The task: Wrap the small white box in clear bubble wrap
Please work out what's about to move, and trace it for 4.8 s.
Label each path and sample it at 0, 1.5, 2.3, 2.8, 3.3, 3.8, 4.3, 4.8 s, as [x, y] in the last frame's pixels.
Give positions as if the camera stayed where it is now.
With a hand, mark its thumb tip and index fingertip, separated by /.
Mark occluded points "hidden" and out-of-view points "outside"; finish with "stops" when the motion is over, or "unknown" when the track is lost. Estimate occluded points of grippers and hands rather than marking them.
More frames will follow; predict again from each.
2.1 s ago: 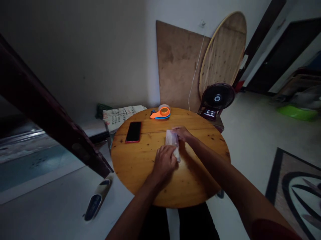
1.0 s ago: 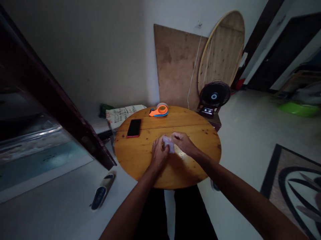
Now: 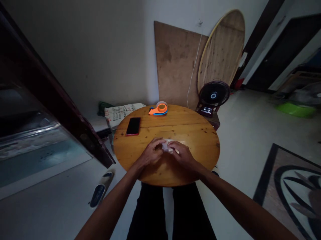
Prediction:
left hand: [162, 150]/[166, 141] [166, 136]/[166, 140] [170, 137]/[167, 134] [169, 138]/[167, 133] [170, 139]/[168, 133] [170, 139]/[169, 133] [169, 137]/[170, 136] [168, 137]/[170, 137]
right hand: [171, 149]/[166, 149] [167, 147]/[167, 137] [170, 140]/[168, 140] [170, 140]/[170, 133] [173, 135]/[171, 135] [172, 136]/[169, 137] [173, 140]/[168, 139] [171, 145]/[168, 141]

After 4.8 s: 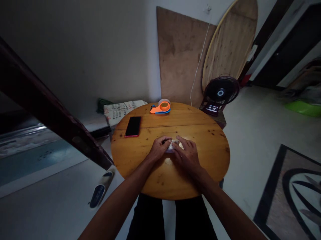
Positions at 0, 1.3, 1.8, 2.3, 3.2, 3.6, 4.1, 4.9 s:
left hand: [172, 141]/[173, 140] [170, 140]/[169, 136] [167, 140]/[166, 134] [170, 146]/[173, 145] [173, 147]/[174, 145] stops
right hand: [175, 150]/[172, 145] [177, 147]/[178, 139] [184, 143]/[181, 138] [182, 141]/[180, 136] [177, 137]/[175, 139] [177, 141]/[174, 142] [178, 149]/[173, 144] [177, 150]/[173, 142]

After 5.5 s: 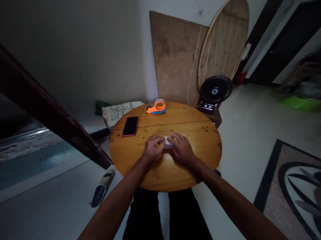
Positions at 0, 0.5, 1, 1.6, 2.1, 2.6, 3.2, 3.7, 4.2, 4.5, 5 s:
left hand: [164, 142]/[166, 141] [164, 142]/[166, 141] [163, 144]/[168, 139] [164, 144]/[167, 139] [155, 138]/[156, 132] [157, 139]/[159, 134] [166, 141]/[167, 135] [164, 135]/[165, 135] [167, 133]/[166, 133] [164, 138]/[164, 134] [168, 136]/[167, 133]
right hand: [172, 147]/[168, 139] [172, 147]/[168, 140] [172, 147]/[168, 139] [172, 148]/[170, 138] [176, 145]/[174, 134] [184, 138]/[180, 134] [171, 147]/[173, 131] [171, 146]/[174, 130] [171, 146]/[172, 134] stops

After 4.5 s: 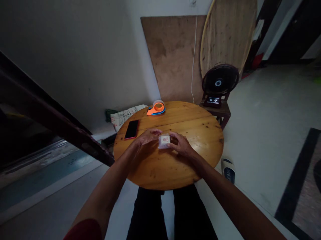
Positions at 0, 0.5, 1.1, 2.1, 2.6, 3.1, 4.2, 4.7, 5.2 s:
left hand: [161, 138]/[161, 134] [164, 136]/[164, 133] [166, 133]/[164, 133] [164, 145]/[167, 142] [164, 147]/[168, 142] [163, 150]/[168, 143] [161, 149]/[167, 147] [161, 146]/[164, 141] [161, 146]/[163, 142]
right hand: [168, 145]/[168, 134] [168, 145]/[167, 133] [168, 145]/[168, 136] [167, 145]/[167, 138] [167, 145]/[167, 138] [168, 145]/[167, 137] [168, 144]/[164, 139] stops

